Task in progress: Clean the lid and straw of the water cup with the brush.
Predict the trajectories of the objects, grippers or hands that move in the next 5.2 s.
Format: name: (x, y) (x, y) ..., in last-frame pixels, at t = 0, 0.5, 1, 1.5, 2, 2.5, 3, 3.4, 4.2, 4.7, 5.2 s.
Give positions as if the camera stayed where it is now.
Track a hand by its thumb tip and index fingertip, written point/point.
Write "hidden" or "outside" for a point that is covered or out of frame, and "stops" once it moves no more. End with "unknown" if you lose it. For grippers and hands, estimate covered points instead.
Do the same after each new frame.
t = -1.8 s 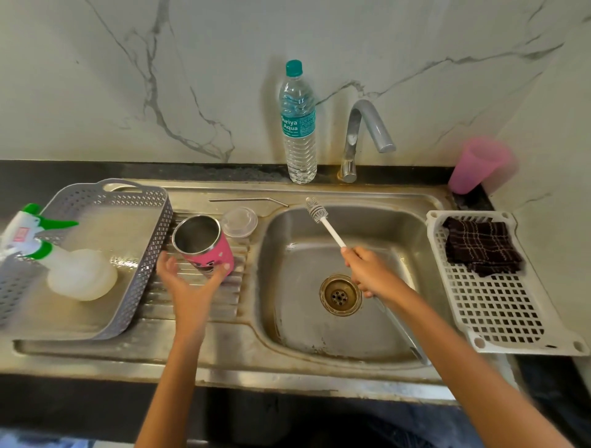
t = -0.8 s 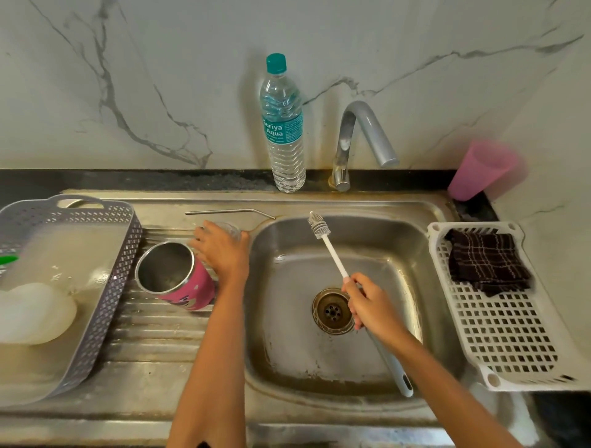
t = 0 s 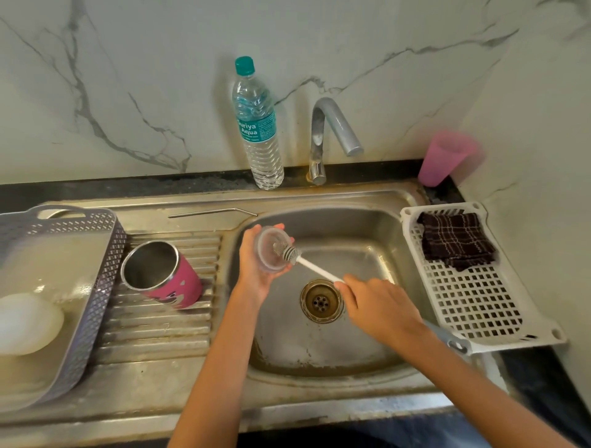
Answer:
white bottle brush with grey handle: (331, 276) (329, 270) (333, 262) (330, 276) (325, 268) (335, 262) (324, 278) (324, 268) (325, 251) (321, 274) (330, 255)
clear round plastic lid: (273, 248) (275, 255) (275, 257) (269, 247) (272, 251) (274, 245) (274, 246) (274, 252) (268, 241) (271, 236) (275, 243)
left hand: (264, 227)/(288, 231) (269, 232)/(291, 239) (271, 233)/(289, 239) (260, 224)/(283, 228) (263, 230)/(287, 235) (264, 222)/(287, 225) (265, 225)/(289, 231) (268, 231)/(287, 237) (265, 216)/(283, 223) (267, 213)/(283, 220) (272, 219)/(289, 226)
right hand: (338, 279)/(345, 287) (336, 268)/(346, 279) (342, 260)/(347, 270) (336, 275)/(343, 289) (332, 266)/(340, 282) (342, 261)/(350, 280) (331, 277)/(338, 293) (333, 268)/(342, 286) (332, 250)/(342, 273) (330, 273)/(339, 292) (336, 256)/(342, 275)

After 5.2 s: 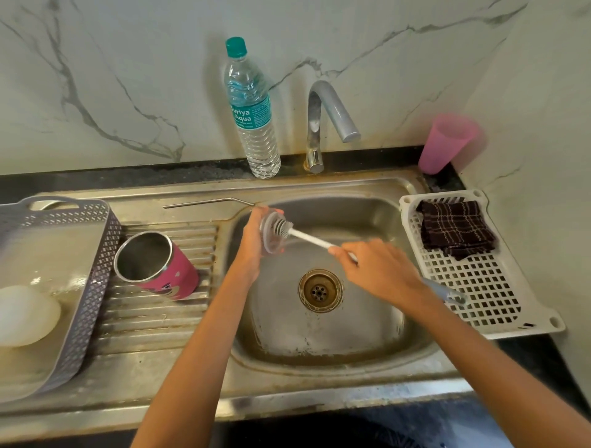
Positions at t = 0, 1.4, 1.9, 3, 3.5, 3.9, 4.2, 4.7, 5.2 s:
white bottle brush with grey handle: (327, 245) (313, 260) (322, 247) (306, 262) (303, 246) (306, 257) (305, 257) (293, 241) (302, 258)
clear round plastic lid: (271, 233) (262, 218) (265, 231) (265, 218) (269, 210) (264, 215) (261, 209) (263, 209) (269, 215)
left hand: (268, 208)/(285, 216) (256, 193)/(278, 200) (258, 209)/(281, 213) (248, 196)/(270, 204) (254, 193)/(285, 205) (248, 191)/(274, 205) (249, 186)/(271, 195) (249, 185)/(260, 184) (245, 200)/(281, 206)
right hand: (333, 246)/(338, 265) (321, 260)/(337, 286) (328, 248)/(341, 272) (308, 269)/(311, 282) (304, 251)/(312, 267) (308, 263)/(316, 278) (305, 261)/(313, 280) (294, 245)/(300, 271) (304, 263)/(311, 271)

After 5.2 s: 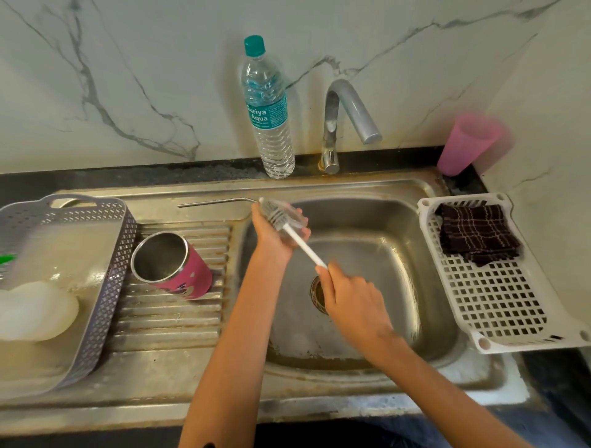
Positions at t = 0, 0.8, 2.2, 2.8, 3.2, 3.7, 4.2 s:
white bottle brush with grey handle: (318, 261) (326, 269) (334, 256) (344, 239) (348, 238) (352, 241) (335, 231)
clear round plastic lid: (284, 216) (276, 215) (272, 219) (281, 224) (277, 220) (276, 223) (302, 241)
left hand: (260, 200)/(296, 208) (257, 203)/(286, 200) (249, 202)/(285, 209) (269, 195)/(298, 210) (271, 190)/(300, 207) (267, 192)/(298, 213) (285, 204)/(325, 230)
right hand: (319, 267)/(326, 275) (325, 276)/(325, 296) (337, 262)/(347, 290) (349, 244)/(362, 270) (354, 242)/(369, 265) (357, 246)/(370, 266) (339, 235)/(355, 252)

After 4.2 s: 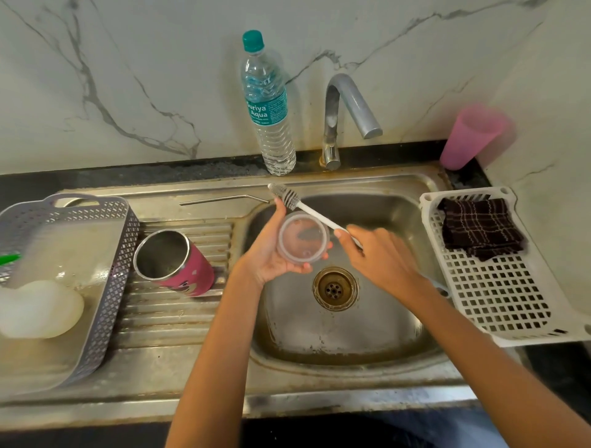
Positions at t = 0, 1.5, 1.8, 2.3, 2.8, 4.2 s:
white bottle brush with grey handle: (336, 227) (327, 241) (338, 239) (334, 252) (339, 261) (328, 258)
clear round plastic lid: (303, 237) (272, 211) (277, 216) (294, 217) (282, 219) (285, 225)
left hand: (286, 201)/(326, 227) (250, 202)/(277, 200) (247, 202)/(270, 204) (268, 198)/(287, 208) (267, 202)/(279, 207) (263, 219)/(282, 216)
right hand: (340, 232)/(356, 248) (330, 248)/(342, 277) (340, 245)/(347, 271) (334, 258)/(342, 272) (342, 265)/(349, 276) (327, 262)/(334, 279)

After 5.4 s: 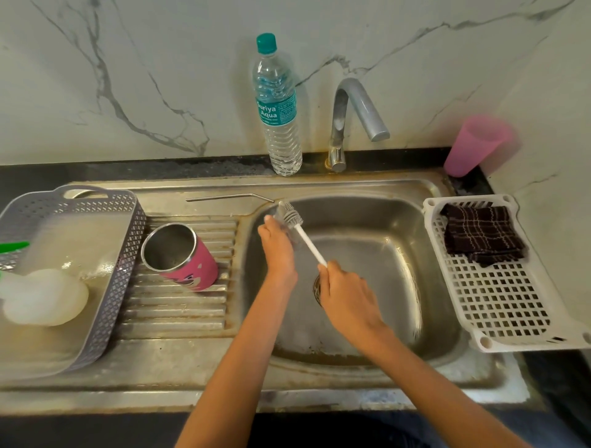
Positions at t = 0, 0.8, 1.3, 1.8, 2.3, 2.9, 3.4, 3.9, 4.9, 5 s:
white bottle brush with grey handle: (320, 259) (321, 249) (328, 254) (323, 238) (325, 256) (322, 263) (315, 265) (331, 244) (342, 255) (344, 248)
clear round plastic lid: (284, 227) (282, 236) (291, 236) (286, 220) (283, 220) (279, 225) (278, 200) (287, 202) (282, 219) (287, 225)
left hand: (269, 218)/(283, 225) (262, 205)/(273, 220) (269, 218)/(287, 222) (260, 208)/(287, 206) (258, 216)/(277, 208) (256, 216)/(271, 213) (253, 204)/(273, 191) (264, 201)/(285, 189) (262, 202)/(281, 204) (269, 204)/(286, 208)
right hand: (320, 263)/(327, 275) (321, 252)/(330, 272) (327, 257)/(333, 279) (321, 242)/(327, 267) (325, 260)/(332, 283) (323, 266)/(332, 281) (313, 271)/(314, 288) (330, 246)/(331, 273) (342, 260)/(351, 284) (343, 254)/(353, 279)

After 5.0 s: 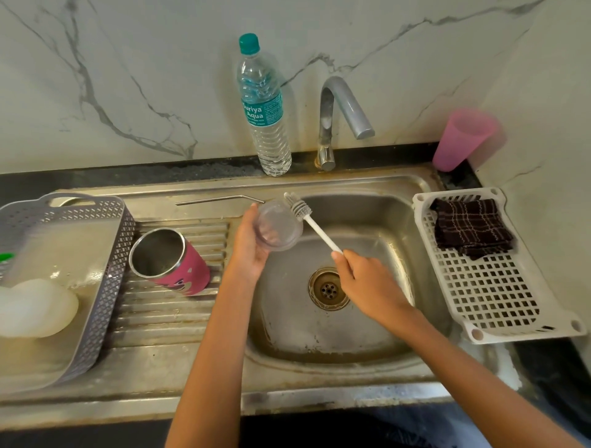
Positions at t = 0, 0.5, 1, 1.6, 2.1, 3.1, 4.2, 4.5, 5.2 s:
white bottle brush with grey handle: (334, 248) (318, 246) (307, 267) (305, 268) (318, 255) (322, 263) (346, 259) (350, 256) (359, 261)
clear round plastic lid: (278, 225) (276, 231) (257, 226) (268, 232) (232, 218) (197, 217) stops
bent metal straw: (223, 199) (223, 199) (223, 199) (223, 199) (223, 199) (208, 200) (253, 128) (264, 208) (284, 239)
left hand: (259, 206)/(276, 209) (265, 208)/(277, 218) (224, 212)/(254, 210) (231, 221)/(267, 214) (238, 209)/(237, 220) (240, 200)/(239, 192) (235, 148)/(244, 132) (268, 200)/(263, 205) (264, 242)/(258, 243)
right hand: (334, 253)/(345, 278) (321, 247)/(329, 254) (310, 269)/(318, 281) (306, 271)/(316, 280) (318, 259)/(328, 277) (323, 266)/(329, 285) (344, 266)/(349, 282) (352, 262)/(350, 283) (360, 265)/(362, 278)

